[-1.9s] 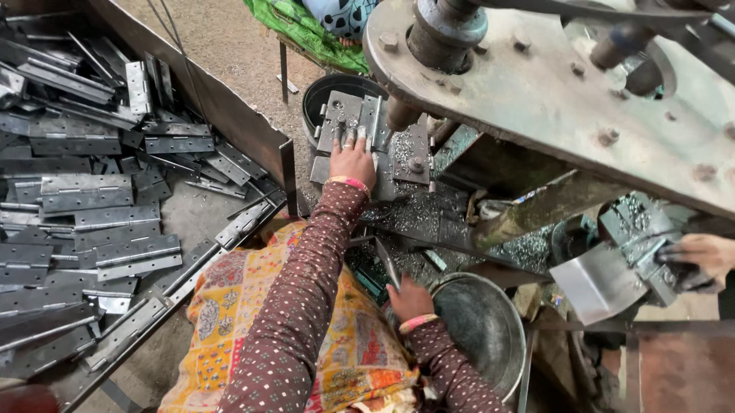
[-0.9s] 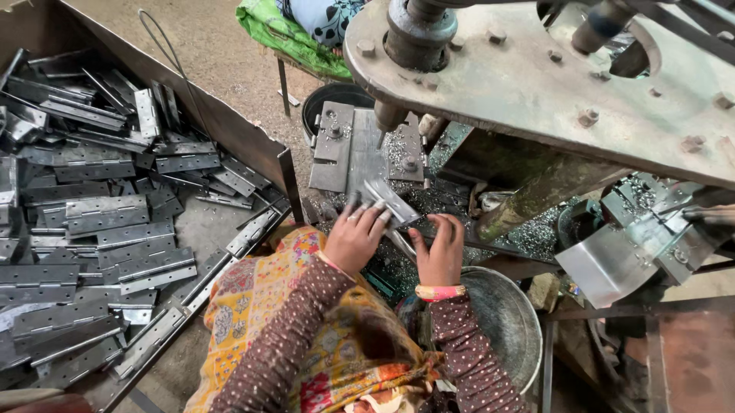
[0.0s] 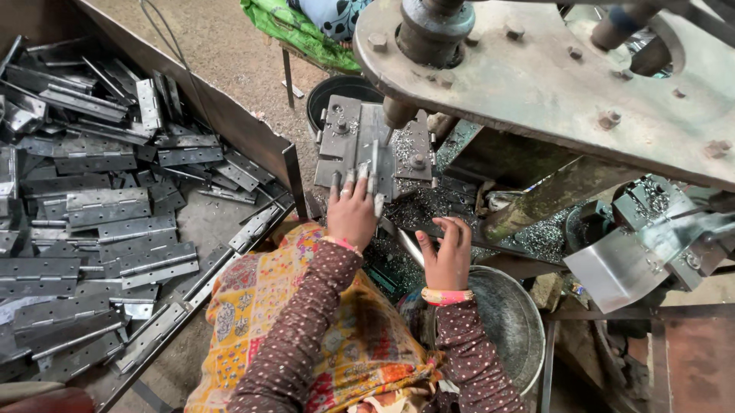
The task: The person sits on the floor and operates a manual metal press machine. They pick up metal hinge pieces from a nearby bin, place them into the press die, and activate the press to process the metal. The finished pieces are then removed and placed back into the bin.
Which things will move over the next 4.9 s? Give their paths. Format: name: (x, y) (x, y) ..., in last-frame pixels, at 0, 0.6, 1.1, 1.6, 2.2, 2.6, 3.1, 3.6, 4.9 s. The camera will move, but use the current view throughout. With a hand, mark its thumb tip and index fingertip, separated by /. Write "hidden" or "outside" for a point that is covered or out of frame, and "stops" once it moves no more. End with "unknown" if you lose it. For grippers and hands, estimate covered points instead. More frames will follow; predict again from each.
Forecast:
metal press lever handle: (408, 243) (394, 258) (393, 260) (390, 266) (399, 259) (404, 242) (409, 247) (406, 251) (396, 256)
steel hinge with holes: (373, 168) (372, 165) (374, 152) (368, 141) (372, 127) (380, 124) (380, 124) (380, 124) (370, 113)
steel hinge with holes: (158, 264) (158, 264) (158, 264) (158, 264) (158, 264) (176, 252) (182, 231) (343, 171) (367, 168)
left hand: (376, 203)/(367, 186) (365, 197)/(363, 189) (367, 188)/(363, 182) (367, 184)/(365, 180) (368, 177)/(366, 176) (203, 235)/(206, 227) (190, 236)/(182, 234) (363, 199)/(351, 172) (369, 196)/(364, 183)
right hand: (419, 232)/(437, 221) (394, 293)/(416, 272) (395, 284)/(411, 281) (392, 290)/(409, 285) (399, 283)/(415, 283) (408, 266)/(427, 264) (407, 267)/(425, 265) (404, 269)/(423, 268) (396, 278)/(415, 275)

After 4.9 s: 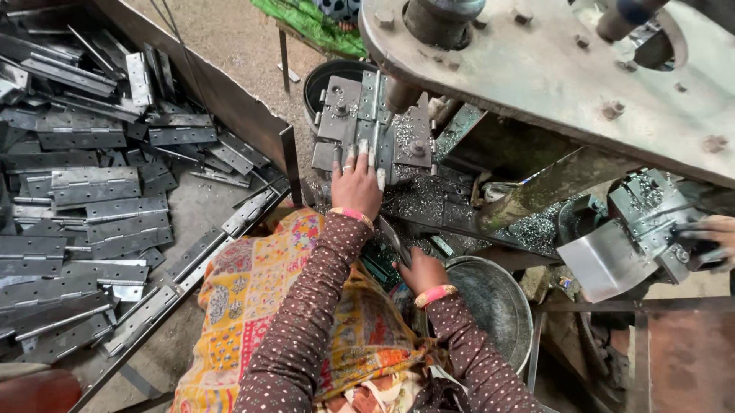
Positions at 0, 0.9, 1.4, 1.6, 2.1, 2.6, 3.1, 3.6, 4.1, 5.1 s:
metal press lever handle: (395, 242) (399, 235) (398, 223) (395, 250) (396, 241) (400, 235) (392, 228) (404, 234) stops
steel hinge with holes: (374, 149) (378, 138) (376, 137) (376, 132) (378, 121) (378, 111) (373, 135) (390, 182) (365, 155) (376, 161)
left hand: (372, 180)/(367, 166) (380, 162)/(369, 153) (374, 167)/(367, 165) (373, 164)/(366, 157) (379, 157)/(371, 153) (374, 151)/(366, 150) (373, 181)/(365, 180) (394, 191)/(395, 182) (377, 175)/(349, 160) (378, 196)/(371, 188)
right hand: (395, 264)/(413, 261) (399, 260)/(419, 254) (399, 248)/(422, 240) (393, 270)/(412, 267) (396, 267)/(416, 262) (398, 262)/(419, 256) (405, 236)/(424, 228) (419, 227)/(443, 212) (413, 229)/(435, 218) (410, 231)/(430, 221)

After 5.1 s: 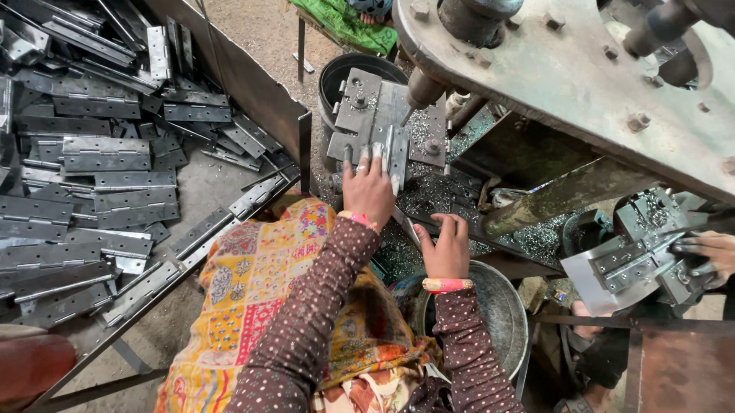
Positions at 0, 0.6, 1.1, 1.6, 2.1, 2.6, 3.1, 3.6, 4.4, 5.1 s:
metal press lever handle: (407, 226) (401, 232) (401, 229) (406, 230) (402, 233) (398, 245) (399, 244) (402, 219) (403, 225) (399, 232)
steel hinge with holes: (388, 154) (390, 140) (387, 149) (389, 140) (390, 128) (395, 120) (390, 101) stops
steel hinge with holes: (137, 206) (137, 206) (137, 206) (137, 206) (137, 206) (137, 206) (137, 206) (119, 202) (139, 184) (387, 159)
left hand: (386, 190)/(380, 180) (385, 161)/(381, 162) (377, 175)/(376, 174) (382, 170)/(379, 168) (383, 164)/(379, 161) (386, 164)/(383, 161) (384, 152)/(381, 153) (159, 196)/(154, 181) (164, 191)/(166, 178) (388, 190)/(375, 169)
right hand: (416, 227)/(437, 218) (402, 245)/(428, 233) (401, 256)/(422, 246) (403, 258)/(424, 251) (400, 261)/(421, 254) (393, 268)/(413, 260) (396, 269)/(412, 270) (411, 234)/(426, 229) (411, 239)/(426, 235) (398, 257)/(417, 247)

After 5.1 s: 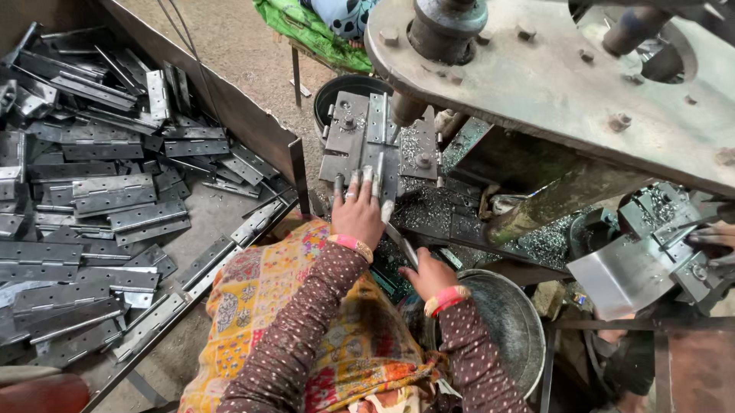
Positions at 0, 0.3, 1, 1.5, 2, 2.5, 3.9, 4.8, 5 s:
metal press lever handle: (402, 244) (400, 243) (399, 262) (398, 250) (402, 242) (402, 238) (397, 254) (402, 243) (397, 253)
steel hinge with holes: (379, 174) (377, 159) (378, 146) (379, 131) (381, 119) (381, 143) (380, 156) (381, 148) (380, 136)
left hand: (385, 204)/(372, 185) (375, 186)/(370, 177) (378, 177)/(370, 171) (378, 166)/(374, 162) (375, 154)/(374, 144) (379, 187)/(376, 178) (378, 185)/(374, 172) (375, 183)/(372, 176) (377, 170)/(374, 168)
right hand: (402, 270)/(421, 259) (399, 270)/(419, 263) (399, 284)/(415, 284) (400, 279)/(417, 273) (401, 273)/(422, 265) (412, 237)/(432, 232) (393, 272)/(416, 257) (400, 274)/(422, 262) (395, 284)/(416, 276)

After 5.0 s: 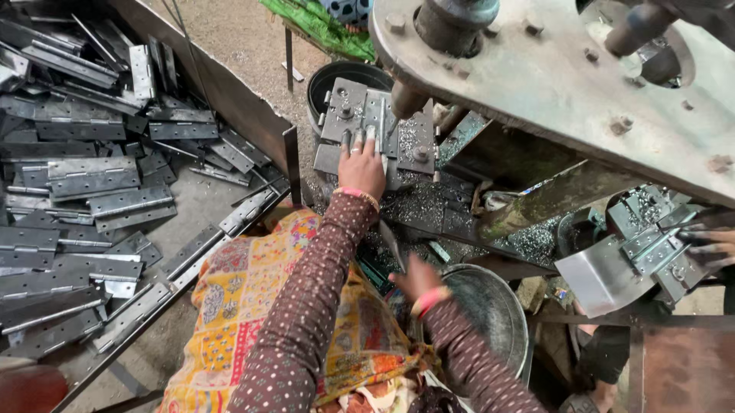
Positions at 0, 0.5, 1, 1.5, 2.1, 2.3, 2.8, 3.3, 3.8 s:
metal press lever handle: (392, 245) (399, 237) (415, 237) (409, 235) (401, 236) (402, 236) (405, 238) (396, 254) (400, 236)
steel hinge with holes: (381, 125) (384, 111) (387, 112) (387, 112) (387, 112) (387, 112) (387, 112) (386, 100) (387, 89)
steel hinge with holes: (131, 202) (131, 202) (131, 202) (124, 194) (217, 146) (335, 125) (382, 167) (382, 154) (383, 139)
left hand: (377, 160)/(373, 158) (376, 152)/(373, 145) (325, 170)/(324, 159) (150, 207)/(144, 193) (227, 176)/(221, 165) (328, 159)/(331, 141) (388, 195)/(370, 172) (374, 181)/(372, 174) (380, 170)/(373, 167)
right hand: (389, 276)/(410, 269) (395, 269)/(418, 260) (416, 253)/(432, 252) (421, 242)/(436, 237) (413, 248)/(426, 241) (415, 249)/(427, 241) (402, 255)/(421, 244) (394, 278)/(411, 272) (400, 264)/(421, 257)

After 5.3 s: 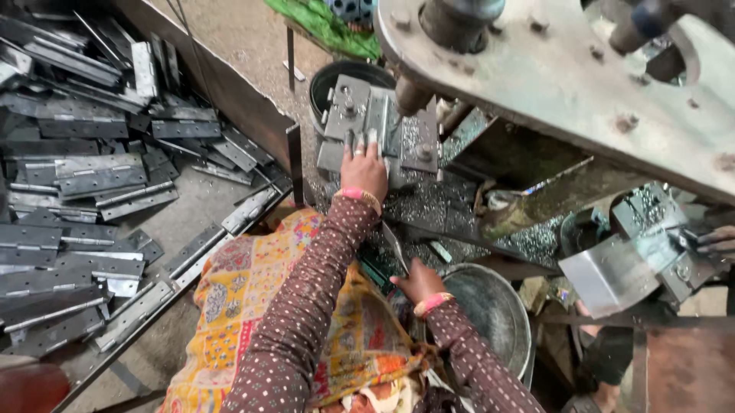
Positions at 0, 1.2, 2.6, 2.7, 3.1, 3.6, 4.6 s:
metal press lever handle: (394, 247) (417, 237) (402, 229) (400, 236) (401, 234) (398, 242) (407, 233)
steel hinge with holes: (382, 124) (409, 190) (384, 136) (383, 130) (384, 132) (385, 123) (381, 106)
left hand: (381, 161)/(375, 157) (404, 197)/(407, 188) (378, 170)/(374, 161) (380, 162)/(374, 160) (378, 172)/(374, 162) (383, 165)/(379, 158) (129, 242)/(132, 230)
right hand: (392, 278)/(412, 271) (434, 225)/(458, 211) (401, 260)/(422, 247) (399, 264)/(418, 254) (400, 263)/(421, 254) (395, 268)/(416, 259) (406, 259)/(429, 265)

